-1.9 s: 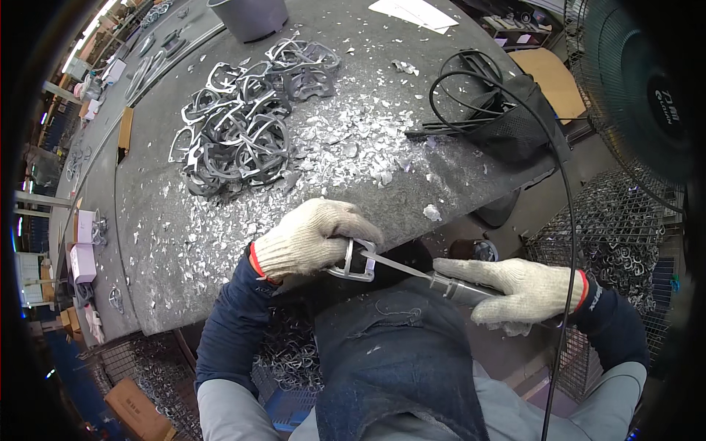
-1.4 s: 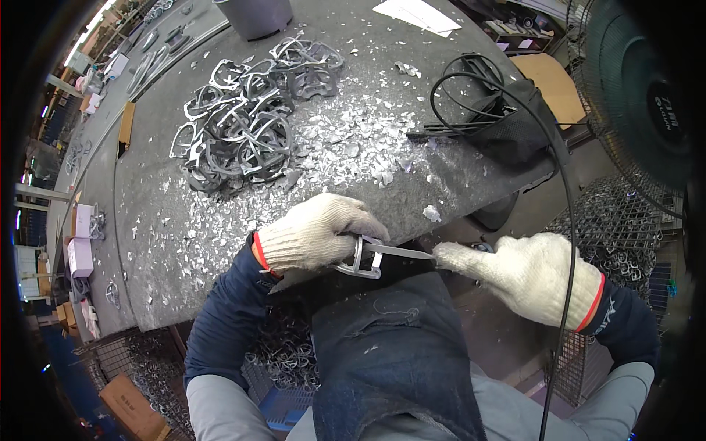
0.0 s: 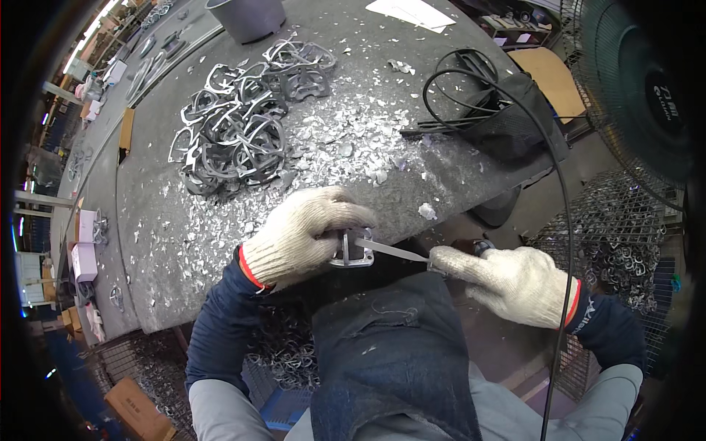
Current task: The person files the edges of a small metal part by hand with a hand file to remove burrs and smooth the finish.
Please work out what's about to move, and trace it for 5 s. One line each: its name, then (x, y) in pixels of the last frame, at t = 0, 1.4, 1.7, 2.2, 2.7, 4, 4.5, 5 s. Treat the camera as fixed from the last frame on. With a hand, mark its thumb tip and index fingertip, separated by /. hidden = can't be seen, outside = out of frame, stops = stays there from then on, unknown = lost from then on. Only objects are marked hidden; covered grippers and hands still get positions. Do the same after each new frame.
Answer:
small silver metal frame part: (351, 248) (350, 226) (351, 222) (344, 224) (345, 226) (349, 223) stops
silver pneumatic file tool: (452, 269) (409, 296) (421, 297) (438, 271) (430, 247) (426, 273) (426, 258) (441, 224)
left hand: (345, 242)/(370, 225) (340, 257)/(341, 201) (340, 254)/(344, 199) (330, 255)/(334, 197) (329, 257)/(339, 200) (339, 258)/(344, 204) (346, 256)/(350, 204) (345, 252)/(350, 200)
right hand: (470, 292)/(434, 254) (421, 325)/(395, 273) (427, 325)/(406, 272) (456, 296)/(427, 248) (452, 262)/(413, 237) (446, 301)/(419, 253) (441, 288)/(426, 235) (473, 245)/(416, 222)

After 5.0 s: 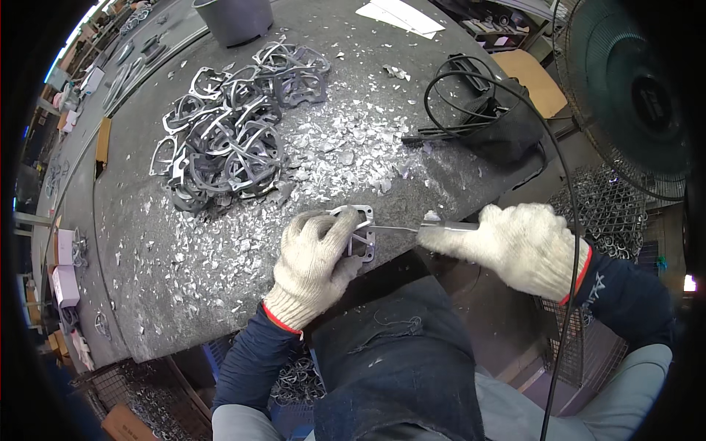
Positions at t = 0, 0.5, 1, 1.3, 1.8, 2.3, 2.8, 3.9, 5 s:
small silver metal frame part: (354, 233) (356, 234) (358, 236) (356, 235) (352, 233) (352, 235) (353, 236) (367, 234) (368, 229)
silver pneumatic file tool: (450, 230) (448, 243) (436, 282) (432, 263) (440, 283) (440, 282) (443, 286) (454, 288) (454, 268)
left hand: (349, 264)/(354, 211) (347, 262)/(358, 211) (339, 263)/(359, 213) (335, 261)/(357, 212) (349, 261)/(344, 211) (346, 265)/(347, 211) (344, 267)/(349, 212) (349, 265)/(366, 214) (357, 259)/(373, 212)
right hand: (481, 249)/(426, 230) (471, 270)/(431, 229) (455, 298)/(417, 251) (454, 279)/(420, 253) (458, 304)/(425, 262) (465, 302)/(427, 265) (467, 308)/(429, 270) (465, 308)/(439, 258) (468, 280)/(441, 254)

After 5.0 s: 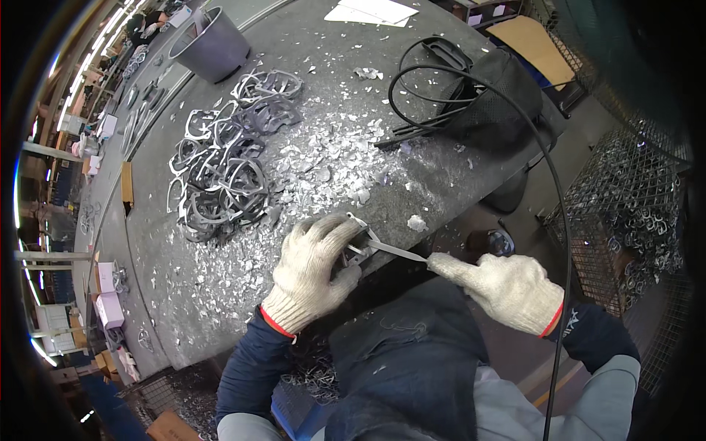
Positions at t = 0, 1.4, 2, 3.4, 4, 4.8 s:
small silver metal frame part: (356, 240) (356, 245) (352, 249) (337, 259) (337, 261) (331, 268)
silver pneumatic file tool: (452, 271) (447, 293) (436, 299) (434, 247) (435, 254) (416, 296)
left hand: (350, 270)/(357, 223) (348, 279)/(350, 229) (344, 282)/(349, 230) (324, 259)/(344, 225) (323, 264)/(341, 225) (308, 275)/(318, 240)
right hand: (470, 283)/(436, 259) (464, 313)/(433, 274) (446, 324)/(419, 276) (461, 259)/(416, 249) (444, 270)/(409, 261) (442, 300)/(399, 285)

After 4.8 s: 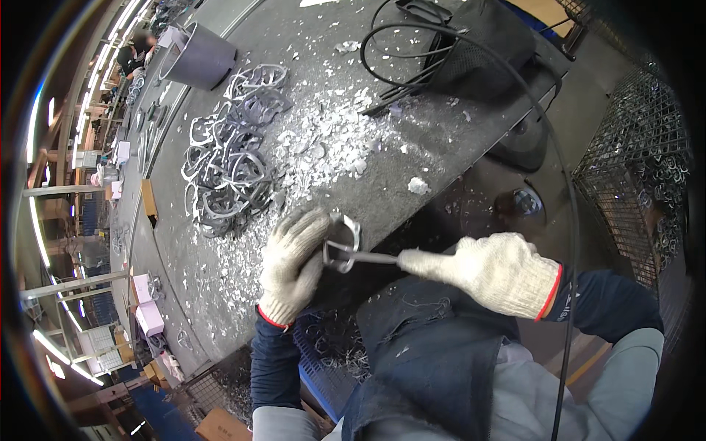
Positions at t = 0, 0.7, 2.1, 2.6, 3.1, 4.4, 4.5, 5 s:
small silver metal frame part: (341, 244) (339, 225) (343, 218) (353, 218) (340, 222) (335, 221) (335, 221) (330, 224)
silver pneumatic file tool: (430, 265) (420, 275) (435, 219) (435, 211) (430, 276) (432, 276) (431, 276) (432, 216)
left hand: (319, 253)/(324, 217) (344, 259)/(327, 227) (340, 249)/(328, 203) (341, 254)/(336, 205) (339, 260)/(336, 217) (334, 252)/(320, 212) (334, 251)/(319, 210) (320, 238)/(315, 195)
right hand: (459, 267)/(411, 254) (437, 307)/(416, 254) (467, 231)/(414, 212) (464, 214)/(409, 202) (448, 305)/(422, 249) (443, 302)/(416, 250) (447, 300)/(419, 248) (464, 216)/(412, 211)

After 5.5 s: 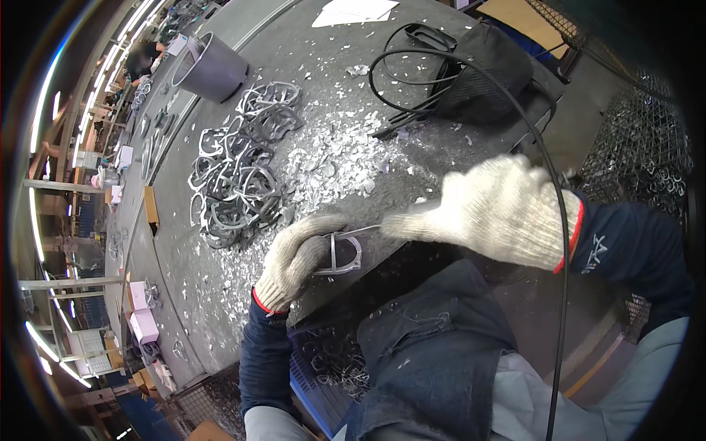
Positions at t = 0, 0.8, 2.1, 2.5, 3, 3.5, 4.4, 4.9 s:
silver pneumatic file tool: (419, 218) (428, 245) (425, 239) (431, 287) (416, 297) (408, 217) (427, 244) (425, 258)
left hand: (323, 244)/(339, 222) (323, 254)/(345, 229) (343, 281)/(330, 236) (352, 286)/(334, 240) (355, 284)/(336, 241) (342, 267)/(339, 229) (329, 271)/(339, 232) (328, 273)/(344, 242)
right hand: (438, 228)/(392, 222) (445, 263)/(404, 253) (453, 240)/(399, 237) (454, 310)/(414, 265) (435, 323)/(398, 267) (407, 235)/(455, 193) (460, 250)/(402, 235) (450, 271)/(401, 243)

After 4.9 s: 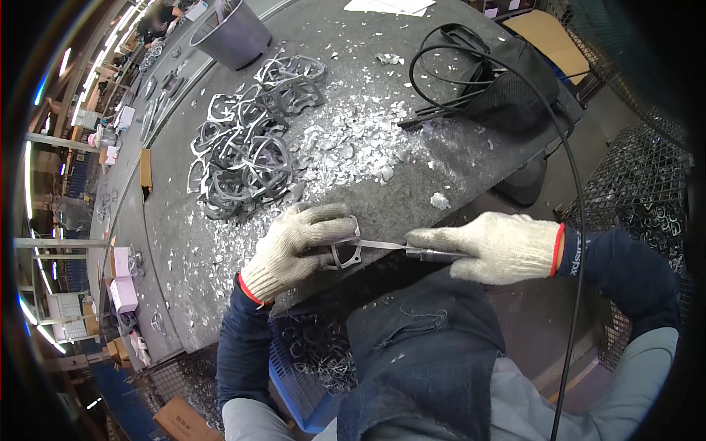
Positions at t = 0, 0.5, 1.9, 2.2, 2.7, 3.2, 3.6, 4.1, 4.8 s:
small silver metal frame part: (343, 244) (343, 242) (347, 243) (347, 241) (349, 242) (354, 234) (351, 229) (354, 223) (369, 230)
silver pneumatic file tool: (435, 254) (433, 252) (437, 288) (450, 257) (444, 263) (437, 272) (432, 271) (430, 234) (442, 280)
left hand: (330, 258)/(352, 227) (320, 254)/(353, 232) (345, 267)/(318, 220) (342, 269)/(333, 220) (344, 272)/(335, 219) (358, 264)/(335, 215) (357, 252)/(333, 209) (357, 247)/(336, 202) (355, 228)/(356, 194)
right hand: (458, 270)/(411, 235) (456, 261)/(409, 241) (457, 310)/(420, 273) (477, 285)/(437, 244) (462, 285)/(430, 237) (456, 301)/(424, 263) (443, 296)/(419, 255) (451, 239)/(396, 222) (446, 309)/(442, 255)

